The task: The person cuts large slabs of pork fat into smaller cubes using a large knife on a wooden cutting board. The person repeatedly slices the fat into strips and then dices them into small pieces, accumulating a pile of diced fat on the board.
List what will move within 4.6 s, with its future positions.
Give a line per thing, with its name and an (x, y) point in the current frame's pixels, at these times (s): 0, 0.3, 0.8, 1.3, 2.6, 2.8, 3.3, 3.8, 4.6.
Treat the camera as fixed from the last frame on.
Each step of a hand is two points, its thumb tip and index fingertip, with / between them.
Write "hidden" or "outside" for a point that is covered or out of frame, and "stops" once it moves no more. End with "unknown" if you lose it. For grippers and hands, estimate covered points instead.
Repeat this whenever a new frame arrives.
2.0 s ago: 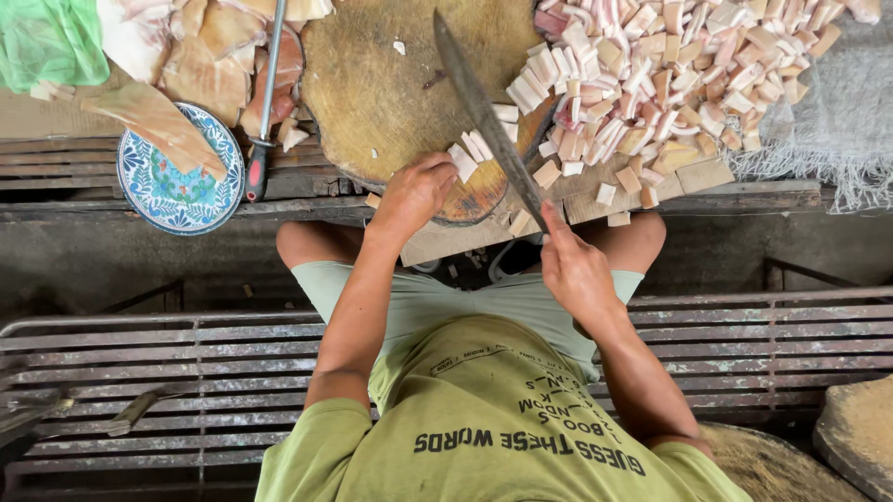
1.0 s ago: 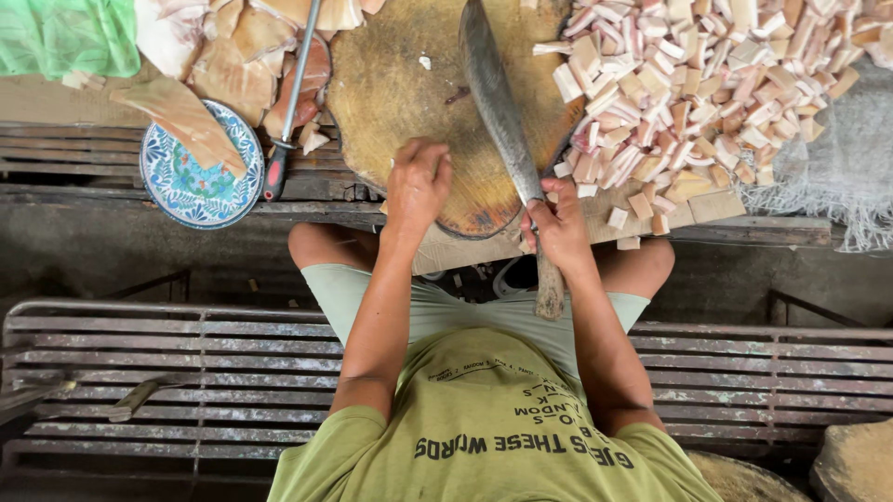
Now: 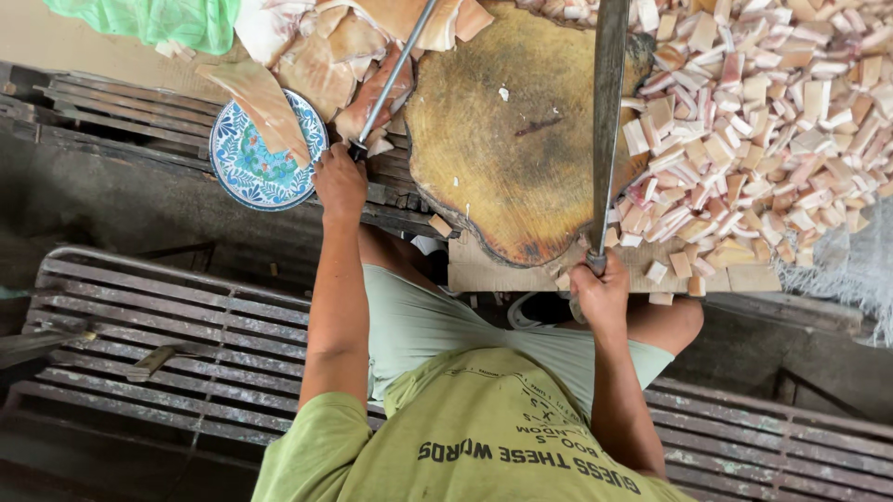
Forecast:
large knife: (606, 139) (621, 138) (807, 129) (818, 159) (544, 208) (786, 175) (825, 190) (447, 172) (507, 183)
honing steel with red and black handle: (391, 79) (394, 68) (598, 228) (605, 241) (578, 199) (590, 247) (609, 253) (613, 182) (522, 122)
left hand: (361, 164)/(341, 151) (370, 157)/(359, 153) (507, 286)/(499, 272) (513, 290)/(509, 277) (493, 264)/(486, 260) (513, 292)/(511, 281) (526, 296)/(528, 280) (504, 265)/(502, 261) (462, 200)/(460, 196)
right hand: (579, 269)/(581, 268) (574, 271)/(578, 267) (632, 234)/(634, 244) (652, 245)/(651, 251) (546, 338)/(553, 334) (639, 262)/(655, 253) (659, 255)/(657, 256) (570, 265)/(584, 252) (525, 310)/(532, 307)

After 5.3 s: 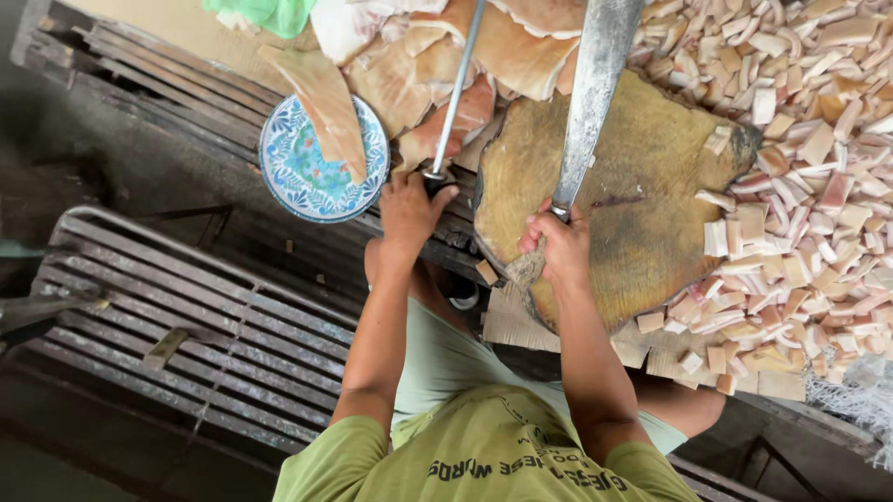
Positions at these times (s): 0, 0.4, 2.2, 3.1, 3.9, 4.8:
large knife: (589, 112) (584, 93) (670, 126) (621, 313) (659, 336) (631, 321)
honing steel with red and black handle: (456, 95) (398, 121) stops
white pork fat slab with pink spot: (537, 17) outside (563, 56) (623, 298) (622, 293) (628, 278)
left hand: (452, 191)/(421, 181) (511, 21)/outside outside (555, 291)/(533, 242) (560, 300)/(552, 280) (567, 265)/(582, 246)
right hand: (533, 220)/(545, 212) (531, 205)/(538, 196) (571, 252)/(581, 245) (619, 414)/(622, 407) (641, 411)/(650, 417) (637, 417)/(643, 424)

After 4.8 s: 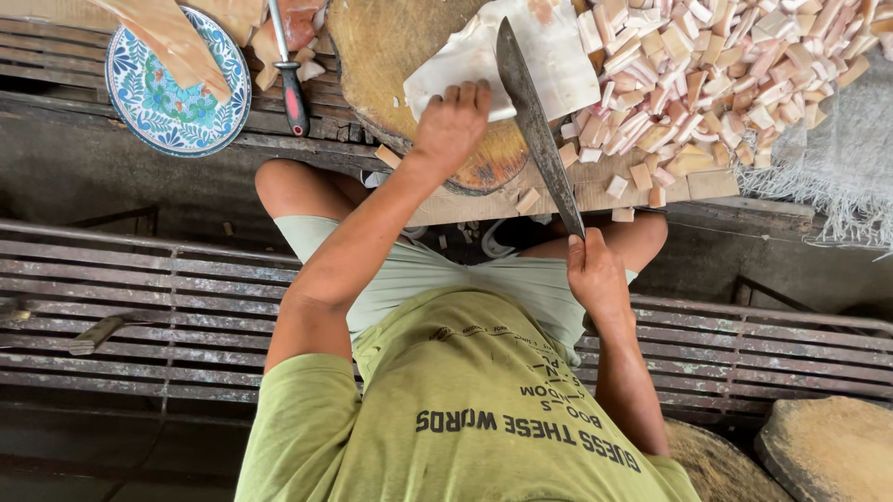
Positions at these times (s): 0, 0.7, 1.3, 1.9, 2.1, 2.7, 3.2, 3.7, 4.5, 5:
large knife: (541, 146) (511, 137) (507, 128) (542, 128) (541, 133) (580, 105) (502, 139) (518, 150) (472, 129) (724, 158)
white pork fat slab with pink spot: (502, 67) (502, 111) (517, 99) (552, 89) stops
plain white pork fat piece: hidden hidden hidden (476, 126) (466, 135) (462, 129) (451, 140) (444, 84) (438, 123) (445, 121)
left hand: (468, 114)/(475, 88) (470, 179)/(475, 162) (458, 161)/(456, 146) (436, 149)/(452, 141) (424, 169)/(437, 154) (426, 170)/(439, 154) (432, 177)/(441, 164) (427, 113)/(430, 87) (418, 170)/(431, 149) (422, 168)/(431, 152)
right hand: (573, 237)/(581, 244) (551, 212)/(561, 214) (545, 221)/(560, 223) (560, 196)/(567, 200) (555, 211)/(562, 216) (585, 213)/(591, 217) (540, 224)/(553, 220) (543, 242)/(558, 244) (515, 201)/(529, 200) (577, 201)/(582, 205)

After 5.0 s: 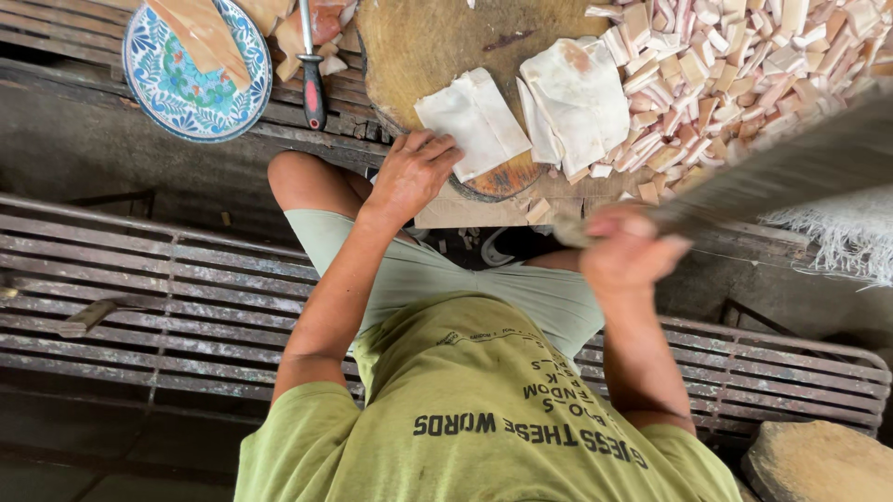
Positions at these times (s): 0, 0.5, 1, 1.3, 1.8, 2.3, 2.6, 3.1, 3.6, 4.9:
large knife: (754, 181) (494, 120) (482, 122) (483, 122) (474, 136) (480, 124) (515, 181) (646, 156) (622, 155) (634, 145)
plain white pork fat piece: (473, 124) (466, 118) (465, 116) (466, 117) (451, 130) (464, 123) (450, 79) hidden hidden hidden
long white pork fat strip: hidden hidden hidden hidden hidden (514, 108) (514, 108) (519, 140) (529, 138) (475, 49)
left hand: (446, 168)/(457, 153) (444, 161)/(454, 143) (450, 172)/(447, 153) (446, 171)/(443, 153) (422, 168)/(418, 154) (447, 147)/(451, 122) (442, 107)/(433, 99) (479, 155)/(551, 114) (489, 156)/(539, 99) (524, 89)/(537, 88)
right hand: (603, 212)/(607, 217) (524, 189)/(543, 178) (522, 214)/(536, 215) (528, 208)/(541, 213) (523, 214)/(541, 199) (515, 200)/(530, 198) (546, 266)/(562, 272) (616, 230)/(608, 239) (599, 225)/(592, 236) (605, 220)/(600, 231)

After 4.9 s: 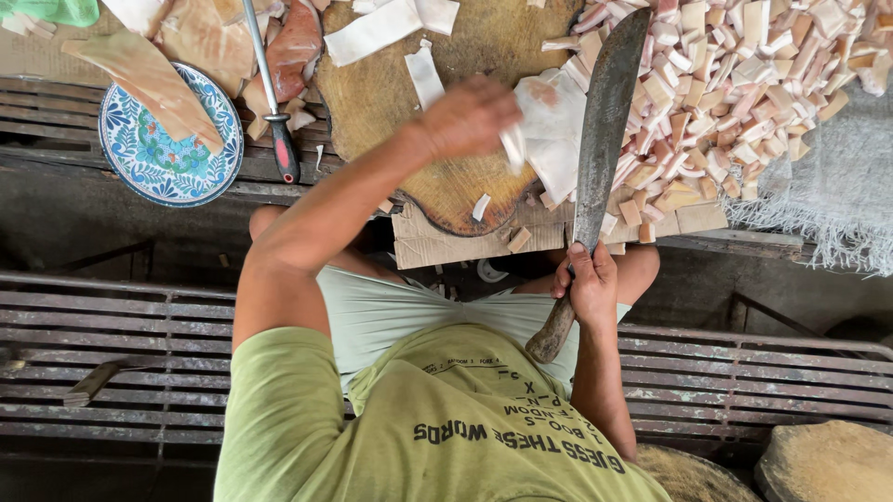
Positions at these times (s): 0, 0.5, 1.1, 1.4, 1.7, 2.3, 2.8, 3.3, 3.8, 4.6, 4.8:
large knife: (597, 167) (588, 161) (656, 168) (668, 172) (640, 158) (542, 143) (748, 144) (531, 142) (560, 139) (642, 127) (664, 122)
white pork fat slab with pink spot: (554, 128) (554, 128) (554, 128) (569, 134) (555, 141) (484, 145) (492, 143) (454, 133) (497, 132) stops
left hand: (486, 122)/(498, 119) (492, 224)/(495, 190) (643, 88)/(636, 63) (555, 128)/(515, 68) (532, 121)/(507, 114) (464, 163)/(431, 121) (463, 160)/(432, 122) (452, 141)/(437, 112) (476, 152)/(459, 126) (473, 151)/(465, 133) (474, 151)/(466, 131)
right hand: (577, 243)/(573, 253) (570, 240)/(566, 249) (618, 241)/(612, 249) (620, 244)/(617, 250) (607, 236)/(600, 247) (556, 240)/(573, 199) (662, 252)/(726, 241) (557, 237)/(566, 192) (569, 219)/(582, 177) (626, 222)/(661, 187) (609, 224)/(626, 190)

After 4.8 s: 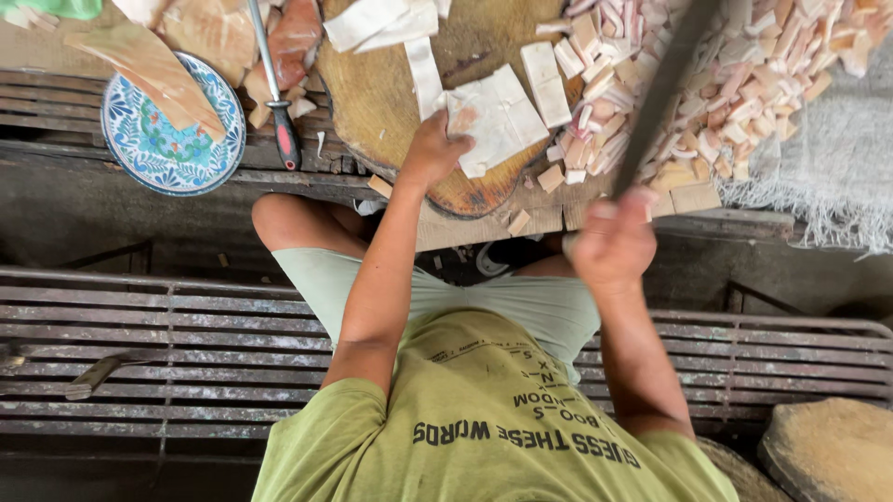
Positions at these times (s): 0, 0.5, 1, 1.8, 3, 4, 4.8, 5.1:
large knife: (663, 98) (510, 94) (545, 108) (646, 113) (562, 124) (622, 132) (586, 122) (630, 63)
white pork fat slab with pink spot: (495, 119) (494, 134) (502, 121) (505, 120) (505, 120) (545, 122) hidden hidden
long white pork fat strip: (424, 77) (424, 77) (424, 77) (424, 77) (422, 21) (466, 40) stops
left hand: (470, 136)/(462, 117) (481, 159)/(485, 135) (485, 139)/(470, 116) (462, 152)/(438, 119) (456, 98)/(469, 21) (491, 136)/(570, 76) (443, 42)/(423, 13) (422, 1)/outside
right hand: (609, 204)/(626, 168) (544, 202)/(550, 161) (555, 183)/(565, 139) (615, 226)/(654, 195) (562, 208)/(580, 158) (604, 214)/(634, 178) (590, 215)/(605, 173) (658, 160)/(664, 119)

